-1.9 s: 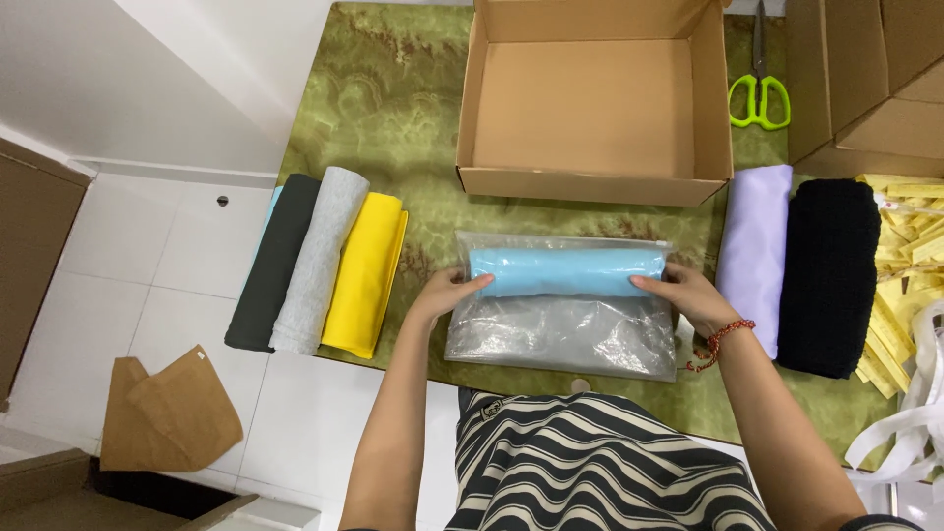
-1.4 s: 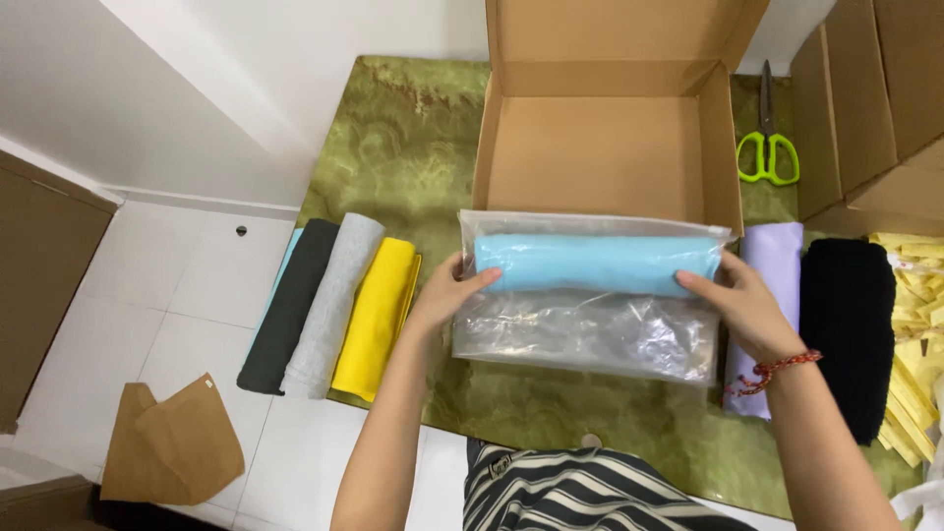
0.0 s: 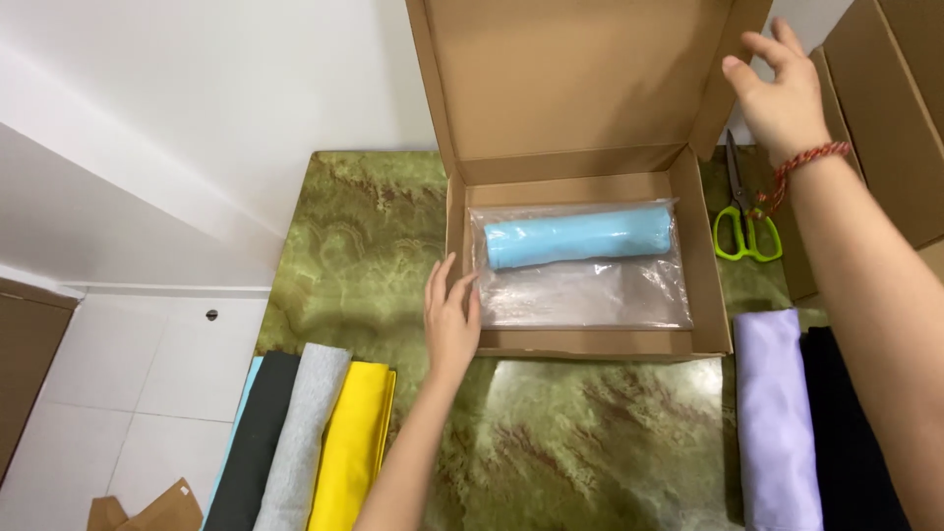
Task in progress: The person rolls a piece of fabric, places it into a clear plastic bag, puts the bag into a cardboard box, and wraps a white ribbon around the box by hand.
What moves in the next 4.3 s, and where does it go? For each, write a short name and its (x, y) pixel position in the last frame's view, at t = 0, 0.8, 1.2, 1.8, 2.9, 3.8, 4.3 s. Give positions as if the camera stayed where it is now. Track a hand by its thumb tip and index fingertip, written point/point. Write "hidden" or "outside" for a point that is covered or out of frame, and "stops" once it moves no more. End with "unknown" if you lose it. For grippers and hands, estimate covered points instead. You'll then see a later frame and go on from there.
brown cardboard box: (578, 199) (598, 245) (603, 286) (583, 274) (583, 271) (633, 338) (635, 358)
left hand: (474, 292)/(479, 276) (463, 330)/(402, 293) (455, 352)/(448, 306) (479, 395)/(478, 364) (463, 283)/(441, 262) (376, 304)/(397, 307) (397, 332)/(424, 338)
right hand: (729, 60)/(741, 36) (777, 261)/(761, 243) (767, 344)/(830, 285) (726, 389)/(708, 365) (724, 262)/(719, 249) (892, 260)/(822, 260) (923, 288)/(854, 302)

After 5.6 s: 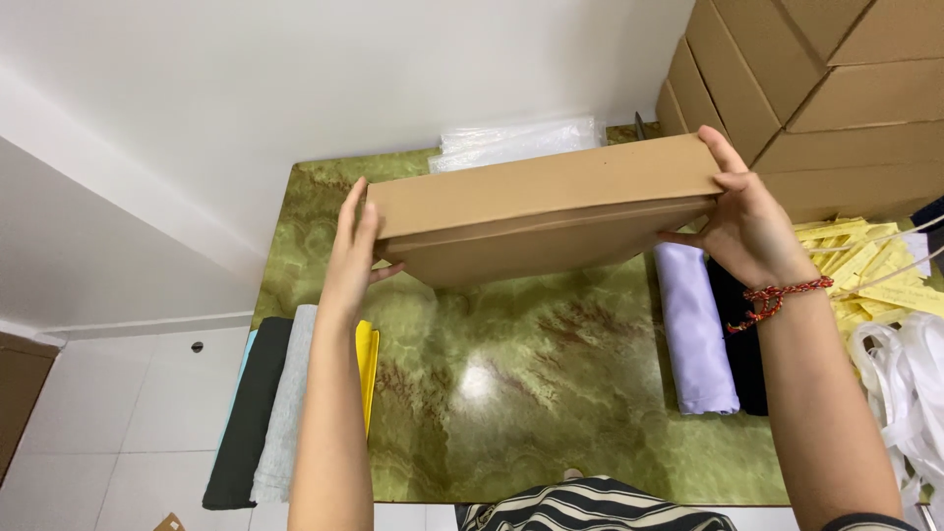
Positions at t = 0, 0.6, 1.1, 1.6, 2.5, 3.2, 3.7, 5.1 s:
brown cardboard box: (543, 209) (546, 228) (533, 283) (521, 307) (529, 348) (534, 365) stops
white ribbon: hidden hidden hidden hidden hidden hidden (935, 355) outside
left hand: (371, 203)/(365, 177) (380, 256)/(380, 238) (428, 344)/(407, 356) (428, 392)/(407, 389) (427, 434)/(402, 410) (791, 461)/(796, 436) (821, 490)/(794, 462) outside
right hand: (715, 176)/(697, 129) (698, 245)/(713, 184) (662, 306)/(667, 284) (639, 356)/(652, 334) (659, 421)/(664, 414) outside (933, 348)/(931, 329) outside/(525, 517)

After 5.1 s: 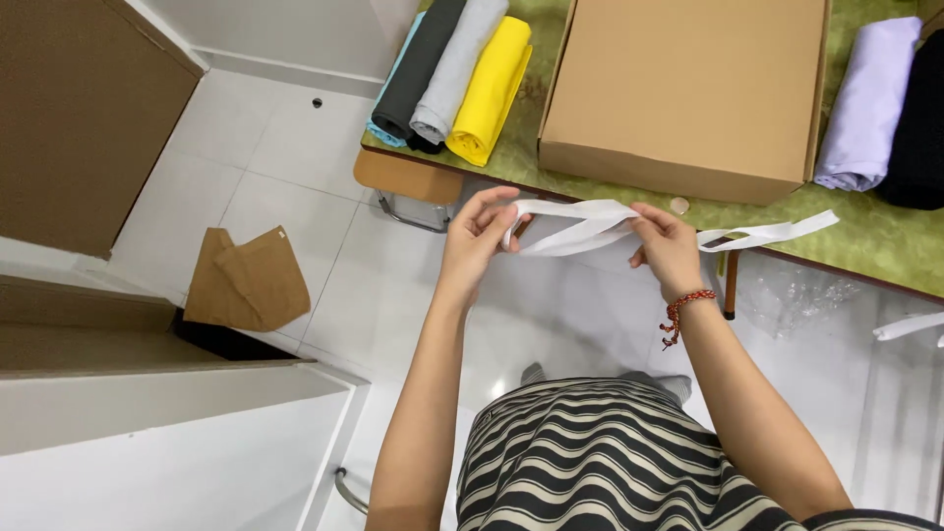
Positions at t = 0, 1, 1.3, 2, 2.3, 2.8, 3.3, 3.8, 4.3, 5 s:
white ribbon: (593, 221) (476, 217) (513, 226) (511, 196) (547, 187) (481, 232) (411, 245) (447, 262) (521, 226) (653, 161)
left hand: (516, 209)/(516, 190) (488, 170)/(493, 147) (496, 171)/(502, 147) (531, 240)/(530, 224) (495, 263)/(491, 271) (469, 204)/(489, 187) (327, 202)/(322, 184) (420, 191)/(460, 196) (517, 190)/(507, 210) (557, 167)/(532, 178)
right hand: (637, 220)/(636, 206) (554, 245)/(550, 237) (550, 216)/(535, 209) (531, 169)/(493, 152) (618, 127)/(591, 109) (511, 261)/(491, 282) (528, 264)/(525, 289) (460, 253)/(447, 259) (517, 216)/(541, 236) (756, 138)/(806, 156)

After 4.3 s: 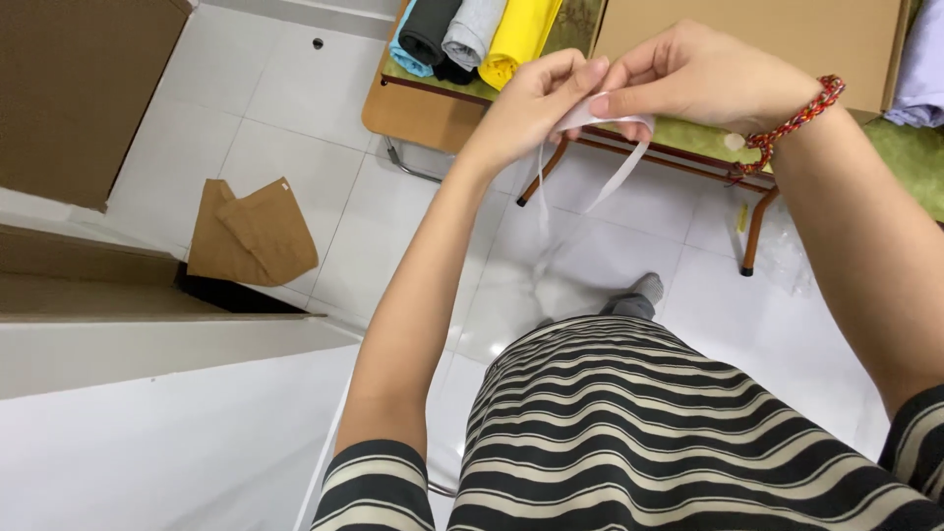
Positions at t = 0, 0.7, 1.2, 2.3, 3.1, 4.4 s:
brown cardboard box: (767, 30) (767, 30) (767, 30) (767, 30) (736, 13) outside
white ribbon: (597, 118) (753, 41) outside (732, 1) (734, 2) outside
left hand: (604, 66)/(581, 99) (643, 47)/(609, 63) outside outside outside outside
right hand: (591, 108)/(618, 131) (873, 15)/(936, 32) outside (882, 8)/(880, 27) (895, 8)/(876, 22) (928, 12)/(911, 21)

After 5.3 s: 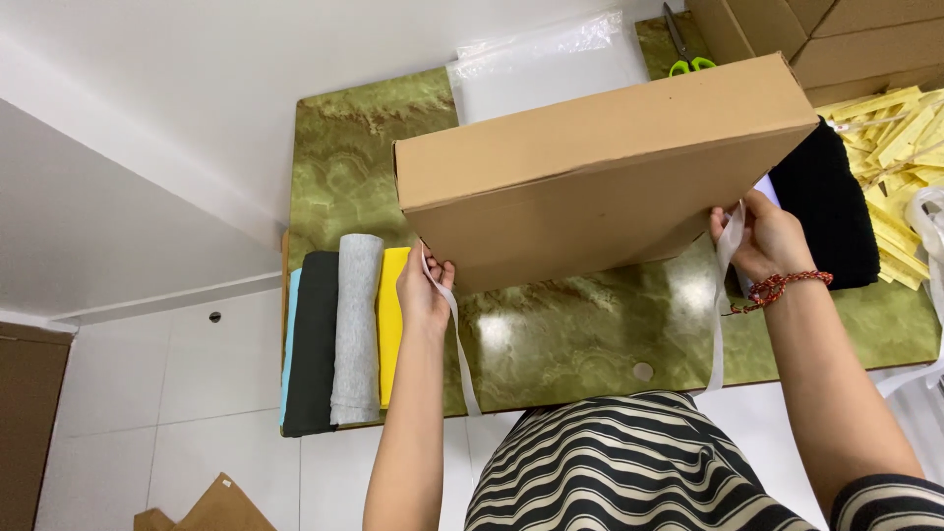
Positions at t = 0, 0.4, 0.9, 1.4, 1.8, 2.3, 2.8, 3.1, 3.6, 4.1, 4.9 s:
white ribbon: (726, 258) (715, 292) (503, 283) (578, 274) (567, 270) (580, 272) (577, 270) (566, 281) (568, 280) (581, 277) (580, 278)
left hand: (422, 242)/(427, 255) (440, 264)/(444, 257) (495, 265)/(491, 263) (571, 282)/(566, 273) (567, 271)/(568, 281) (592, 265)/(592, 290) (587, 278)/(587, 279) (572, 284)/(579, 261) (571, 284)/(578, 260) (579, 282)/(580, 270) (552, 299)/(568, 282)
right hand: (737, 189)/(738, 188) (753, 219)/(743, 217) (659, 243)/(648, 243) (583, 267)/(588, 277) (571, 265)/(581, 276) (573, 281)/(579, 283) (583, 262)/(585, 268) (574, 304)/(590, 281) (591, 295)/(589, 288) (585, 282)/(590, 281) (589, 275)/(606, 280)

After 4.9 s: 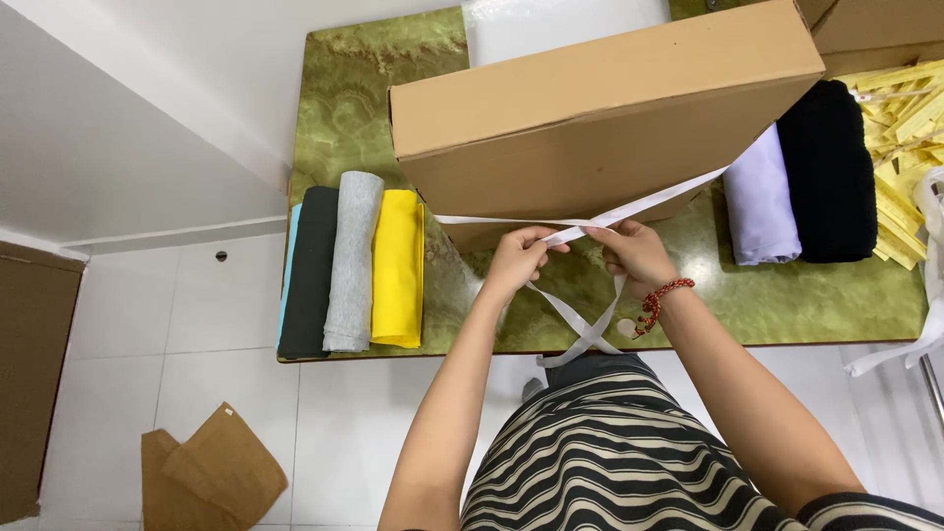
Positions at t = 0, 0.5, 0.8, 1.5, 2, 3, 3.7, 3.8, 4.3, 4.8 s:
white ribbon: (575, 230) (569, 235) (569, 229) (576, 206) (577, 198) (568, 200) (593, 203) (589, 202) (585, 196) (583, 185)
left hand: (546, 248)/(564, 234) (536, 246)/(549, 235) (536, 245)/(549, 235) (544, 165)/(587, 142) outside (566, 82)/(576, 70) (626, 161)/(621, 160) (628, 136)/(621, 125) (607, 79)/(568, 85) (602, 63)/(576, 66)
right hand: (585, 227)/(601, 234) (588, 238)/(605, 246) (588, 226)/(591, 231) (586, 214)/(596, 227) (581, 215)/(608, 235) (585, 208)/(598, 225) (591, 205)/(600, 222) (590, 207)/(603, 225) (593, 216)/(583, 228) (576, 209)/(567, 211)

